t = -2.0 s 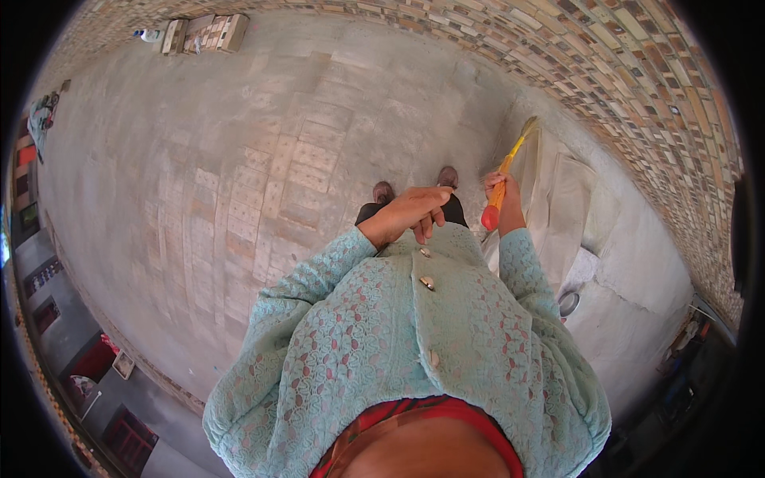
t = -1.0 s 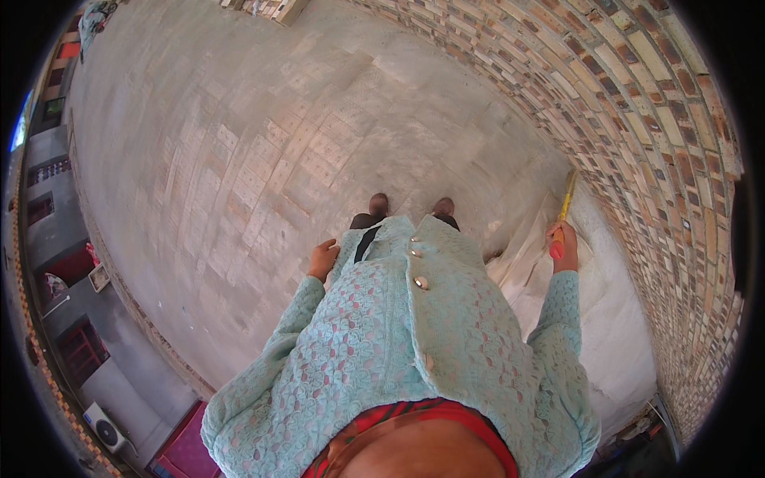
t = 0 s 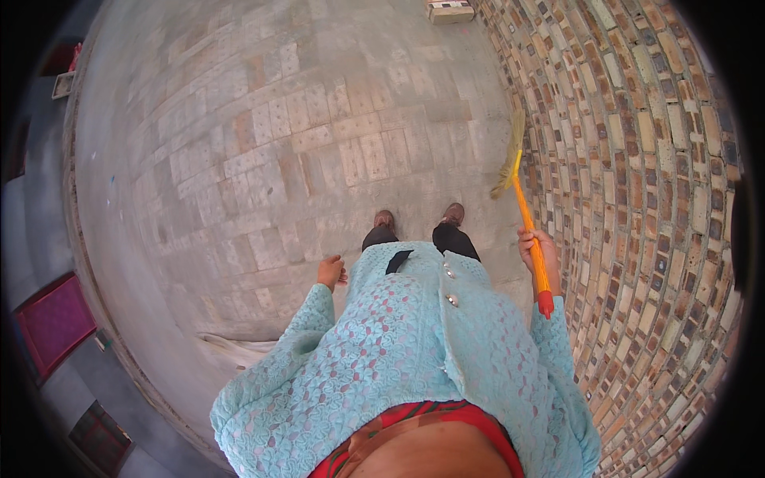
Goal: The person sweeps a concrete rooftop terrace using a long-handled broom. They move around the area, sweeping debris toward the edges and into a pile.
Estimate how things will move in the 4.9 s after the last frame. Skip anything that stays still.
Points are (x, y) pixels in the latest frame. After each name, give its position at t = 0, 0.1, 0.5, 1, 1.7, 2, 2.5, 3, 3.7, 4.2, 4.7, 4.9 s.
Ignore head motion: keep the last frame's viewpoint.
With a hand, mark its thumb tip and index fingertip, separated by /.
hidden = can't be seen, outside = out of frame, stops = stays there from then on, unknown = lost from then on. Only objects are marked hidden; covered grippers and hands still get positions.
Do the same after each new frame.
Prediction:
straw broom with orange handle: (524, 207) (521, 201) (491, 132) (482, 63) (433, 26) (388, 11) (385, 84) (403, 120) (364, 84) (354, 82) (312, 28) (313, 61)
left hand: (341, 261)/(341, 255) (344, 256)/(343, 250) (362, 272)/(356, 266) (383, 243)/(380, 241) (418, 201)/(413, 202) (444, 188)/(438, 191) (483, 197)/(477, 200) (486, 205)/(481, 208) (462, 203)/(456, 207) (454, 193)/(450, 198) (456, 190)/(449, 197) (450, 188)/(443, 193)
right hand: (532, 228)/(527, 227) (526, 221)/(523, 221) (499, 143)/(498, 144) (510, 64)/(505, 67) (435, 22)/(434, 23) (412, 10)/(412, 10) (417, 46)/(412, 52) (408, 95)/(410, 103) (409, 41)/(394, 52) (366, 53)/(367, 59) (346, 9)/(338, 13) (345, 32)/(340, 40)

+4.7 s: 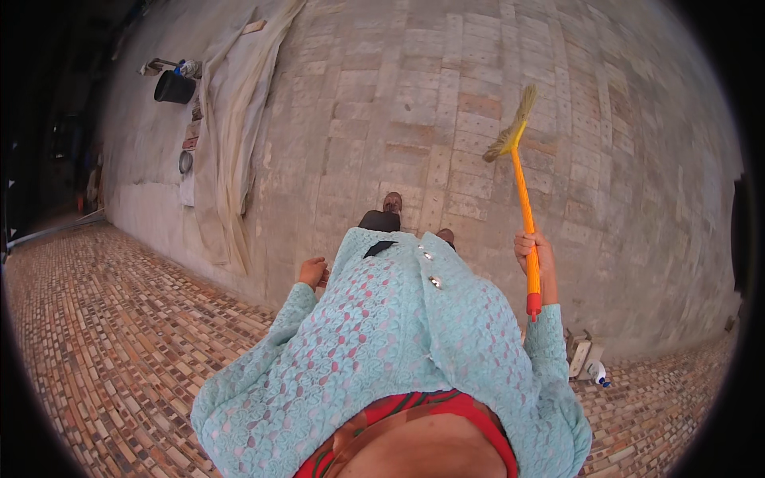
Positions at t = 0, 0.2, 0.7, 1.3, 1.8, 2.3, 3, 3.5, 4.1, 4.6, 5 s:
straw broom with orange handle: (522, 191) (482, 177) (517, 236) (531, 144) (628, 184) (656, 287) (489, 337) (632, 268) (607, 300) (674, 249) (598, 360)
left hand: (326, 261)/(326, 254) (329, 257)/(330, 249) (335, 238)/(336, 232) (333, 218)/(333, 208) (340, 214)/(338, 203) (364, 175)/(364, 169) (480, 42)/(476, 42) (497, 26)/(493, 26) (463, 31)/(461, 32) (423, 19)/(430, 19) (509, 35)/(505, 41)
right hand: (529, 233)/(529, 224) (502, 219)/(497, 212) (517, 272)/(516, 263) (549, 199)/(542, 188) (624, 209)/(621, 206) (632, 314)/(637, 305) (495, 346)/(495, 346) (621, 269)/(617, 271) (604, 297)/(600, 298) (657, 271)/(653, 269) (578, 365)/(575, 365)

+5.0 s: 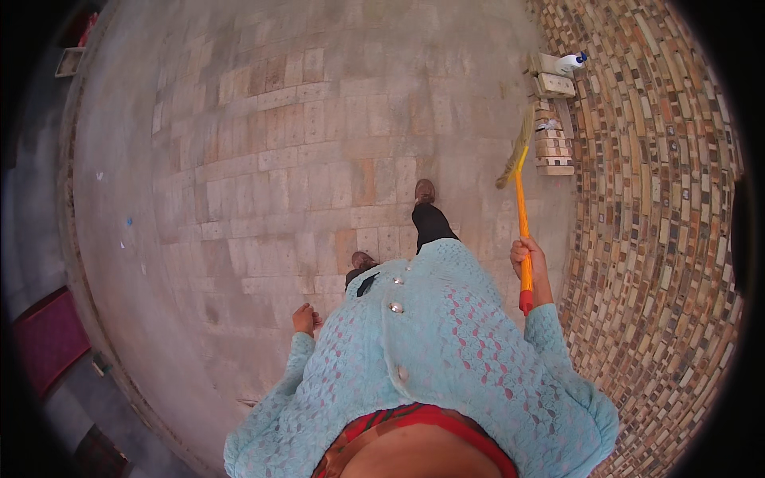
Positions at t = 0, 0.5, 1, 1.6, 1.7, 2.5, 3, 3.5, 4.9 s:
straw broom with orange handle: (521, 206) (477, 117) (459, 27) (505, 42) (484, 30) (529, 26) outside outside outside
left hand: (312, 308)/(314, 303) (329, 288)/(326, 286) (341, 225)/(343, 223) (339, 179)/(337, 179) (350, 190)/(347, 189) (370, 50)/(365, 55) (350, 104)/(349, 105) outside/(380, 2) outside
right hand: (523, 240)/(524, 239) (474, 126)/(479, 129) (483, 49)/(482, 48) (505, 43)/(505, 45) (485, 36)/(488, 39) (526, 32)/(528, 33) outside outside outside

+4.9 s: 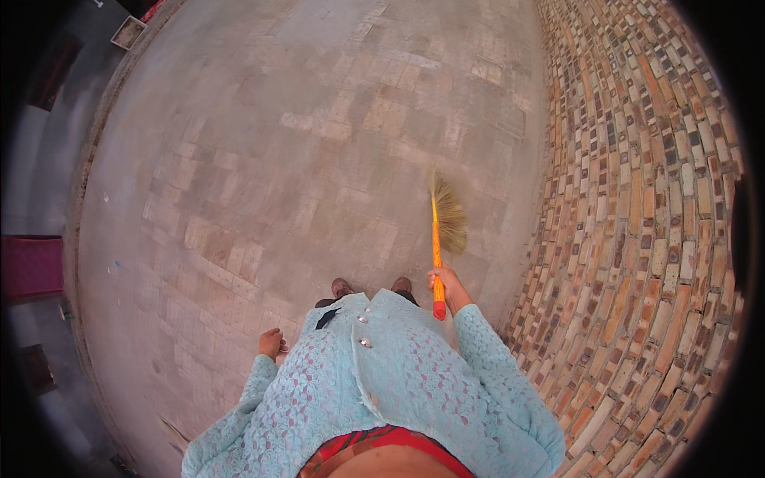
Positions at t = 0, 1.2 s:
straw broom with orange handle: (436, 245) (379, 199)
left hand: (282, 332)/(281, 326) (293, 345)/(294, 341)
right hand: (431, 272)/(436, 266) (381, 202)/(381, 202)

